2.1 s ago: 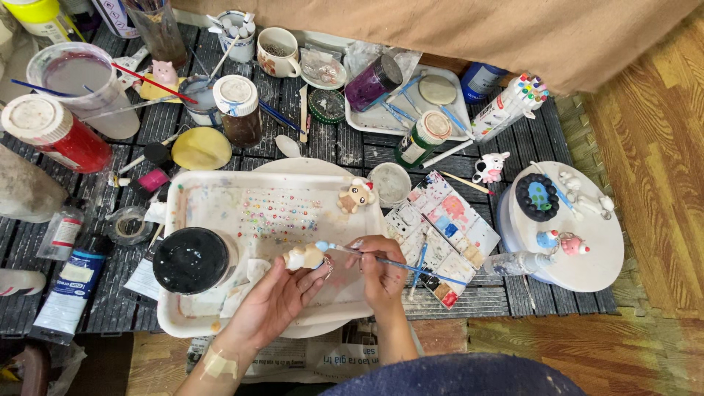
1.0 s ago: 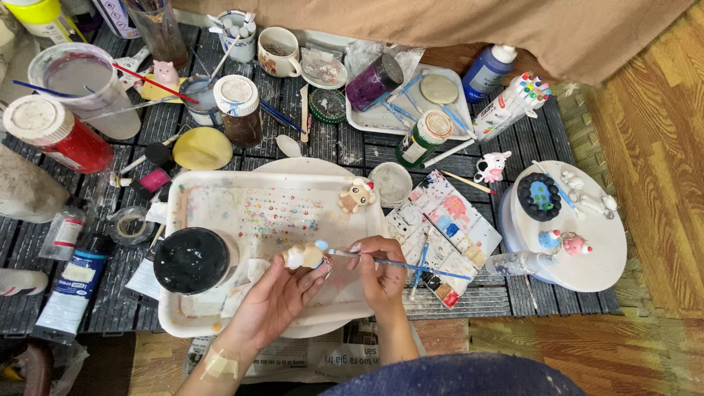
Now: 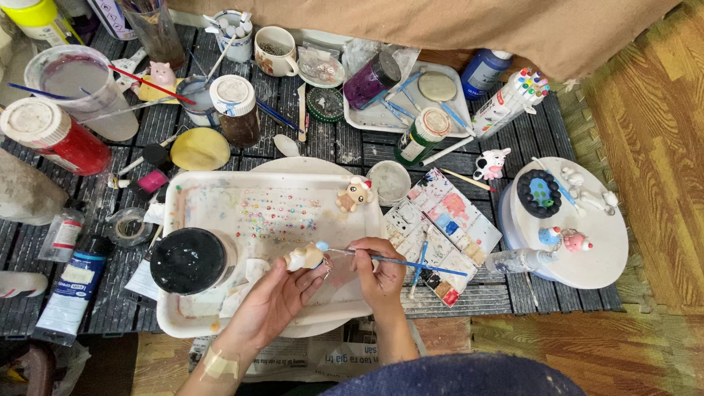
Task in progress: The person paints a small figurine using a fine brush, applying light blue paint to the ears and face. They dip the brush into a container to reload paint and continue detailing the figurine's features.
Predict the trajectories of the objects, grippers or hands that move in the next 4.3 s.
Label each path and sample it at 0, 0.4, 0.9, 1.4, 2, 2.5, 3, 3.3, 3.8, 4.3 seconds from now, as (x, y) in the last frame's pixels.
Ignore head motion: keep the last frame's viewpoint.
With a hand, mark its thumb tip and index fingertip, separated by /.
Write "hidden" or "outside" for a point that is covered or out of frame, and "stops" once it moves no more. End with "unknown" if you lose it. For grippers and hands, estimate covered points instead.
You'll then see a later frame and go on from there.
right hand: (358, 250)/(358, 246) (363, 249)/(362, 244) (369, 247)/(368, 241) (371, 251)/(373, 243) (351, 255)/(349, 252) (357, 256)/(357, 252) (359, 254)/(356, 251) (362, 253)/(357, 252) (359, 250)/(357, 247) (371, 245)/(368, 243)

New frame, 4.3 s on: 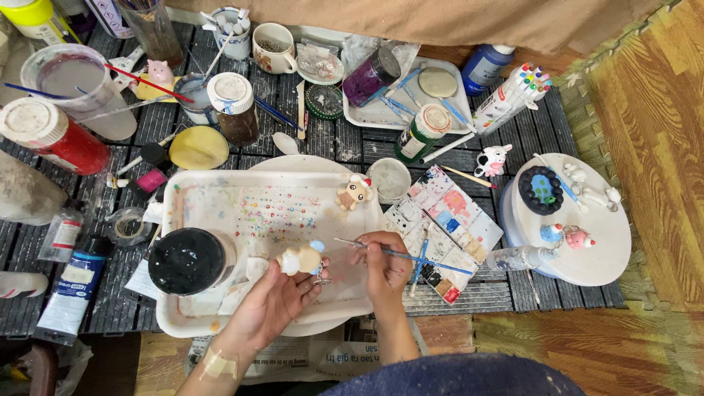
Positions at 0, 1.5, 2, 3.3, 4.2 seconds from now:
small tan figurine with blue ears: (301, 260) (303, 260) (282, 264) (288, 273) (298, 281)
fine blue paintbrush: (404, 256) (387, 271) (496, 252) (484, 234) (389, 271)
left hand: (272, 256)/(316, 252) (275, 268)/(312, 248) (251, 272)/(295, 251) (254, 279)/(305, 254) (269, 295)/(307, 249)
right hand: (371, 244)/(368, 241) (361, 233)/(370, 230) (478, 241)/(483, 243) (470, 222)/(464, 220) (364, 278)/(355, 277)

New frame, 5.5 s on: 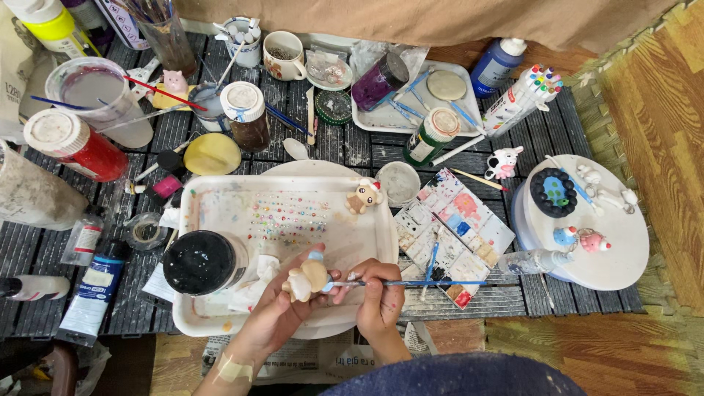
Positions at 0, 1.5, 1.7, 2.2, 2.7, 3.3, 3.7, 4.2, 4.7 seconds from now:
small tan figurine with blue ears: (308, 277) (307, 279) (307, 280) (308, 281) (309, 283) (310, 283) (313, 284) (317, 290) (318, 290)
fine blue paintbrush: (407, 283) (381, 323) (382, 324) (385, 325) (378, 324) (362, 318) (378, 318) (374, 302) (397, 312)
left hand: (281, 291)/(319, 249) (282, 293)/(319, 247) (282, 293)/(319, 247) (284, 296)/(320, 248) (290, 304)/(319, 248) (296, 306)/(320, 247) (297, 307)/(321, 247) (312, 321)/(320, 246) (308, 320)/(320, 246)
right hand: (373, 282)/(367, 278) (358, 304)/(359, 295) (361, 310)/(360, 301) (366, 313)/(364, 303) (366, 303)/(359, 289) (348, 311)/(346, 298) (343, 285)/(364, 281) (333, 289)/(351, 286) (372, 275)/(391, 278)

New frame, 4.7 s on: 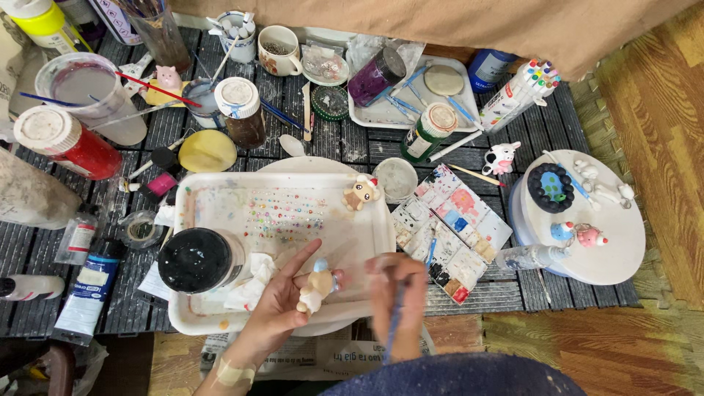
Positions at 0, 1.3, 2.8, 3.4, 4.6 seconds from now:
small tan figurine with blue ears: (317, 287) (313, 293) (365, 272) (352, 264) (333, 282)
fine blue paintbrush: (396, 308) (383, 288) (402, 303) (388, 296) (373, 296)
crumpled white tissue: (252, 279) (252, 279) (288, 285) (281, 284) (295, 278)
left hand: (308, 317)/(318, 243) (291, 315)/(321, 251) (294, 311)/(285, 270) (271, 290)/(281, 275) (324, 315)/(311, 228)
right hand: (370, 272)/(390, 274) (338, 297)/(364, 274) (354, 295)/(398, 275) (345, 286)/(386, 270) (333, 310)/(363, 278)

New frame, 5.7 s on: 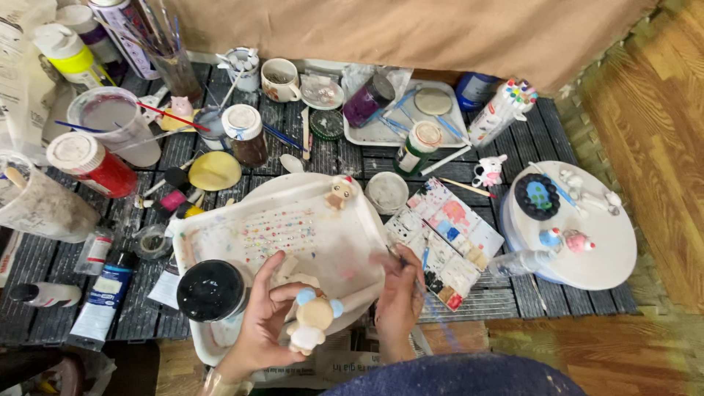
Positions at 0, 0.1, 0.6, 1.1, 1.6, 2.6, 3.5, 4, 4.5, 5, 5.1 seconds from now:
small tan figurine with blue ears: (312, 320) (308, 321) (290, 321) (285, 283) (290, 288) (290, 291) (293, 296) stops
fine blue paintbrush: (409, 277) (426, 294) (388, 278) (389, 288) (383, 294) (385, 312) (384, 298) (384, 297) (380, 301) (383, 304) (388, 301)
left hand: (308, 354)/(280, 257) (297, 352)/(283, 256) (274, 346)/(271, 268) (268, 306)/(273, 249) (279, 317)/(278, 253) (280, 321)/(274, 252) (286, 328)/(274, 255) (286, 329)/(277, 257) (288, 331)/(280, 259) stops
right hand: (411, 271)/(398, 250) (416, 274)/(394, 258) (382, 273)/(372, 274) (368, 281)/(367, 283) (354, 292)/(356, 288) (355, 301)/(348, 298) (359, 293)/(353, 292) (356, 293)/(352, 292) (361, 295)/(353, 292) (360, 297)/(352, 296) (368, 295)/(359, 296)

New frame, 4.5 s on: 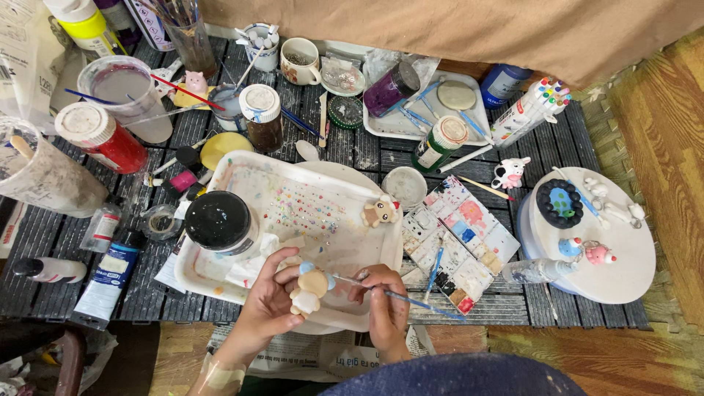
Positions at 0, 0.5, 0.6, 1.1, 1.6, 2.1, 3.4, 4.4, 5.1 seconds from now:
fine blue paintbrush: (396, 296) (399, 300) (404, 296) (399, 285) (367, 324) (353, 336) (373, 324) (401, 297) (417, 280)
left hand: (304, 320)/(297, 249) (302, 321)/(297, 251) (302, 320)/(297, 252) (289, 322)/(295, 251) (303, 333)/(300, 258) (307, 333)/(302, 261) (310, 329)/(299, 259) (290, 327)/(295, 255) (304, 328)/(301, 260)
right hand: (377, 289)/(368, 286) (375, 291)/(367, 289) (384, 289)/(374, 290) (396, 279)/(386, 275) (357, 340)/(354, 323) (338, 337)/(339, 324) (365, 334)/(361, 319) (395, 275)/(392, 268) (414, 273)/(412, 266)

